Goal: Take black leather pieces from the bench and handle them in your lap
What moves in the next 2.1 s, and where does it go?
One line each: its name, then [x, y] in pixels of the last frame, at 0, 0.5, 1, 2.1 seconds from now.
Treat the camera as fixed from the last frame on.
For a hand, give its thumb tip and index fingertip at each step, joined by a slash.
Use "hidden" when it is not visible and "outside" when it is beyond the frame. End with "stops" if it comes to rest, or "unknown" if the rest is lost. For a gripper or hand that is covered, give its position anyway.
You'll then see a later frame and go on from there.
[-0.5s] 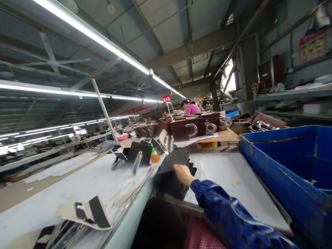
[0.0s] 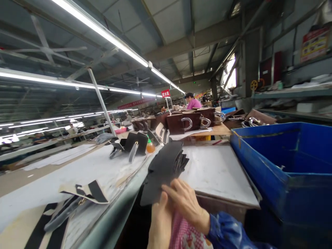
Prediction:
flat black leather piece: [158, 180] outside outside outside
left hand: [165, 191]/[164, 186] outside outside outside/[198, 247]
right hand: [169, 191]/[163, 186] outside outside/[205, 247] outside/[216, 243]

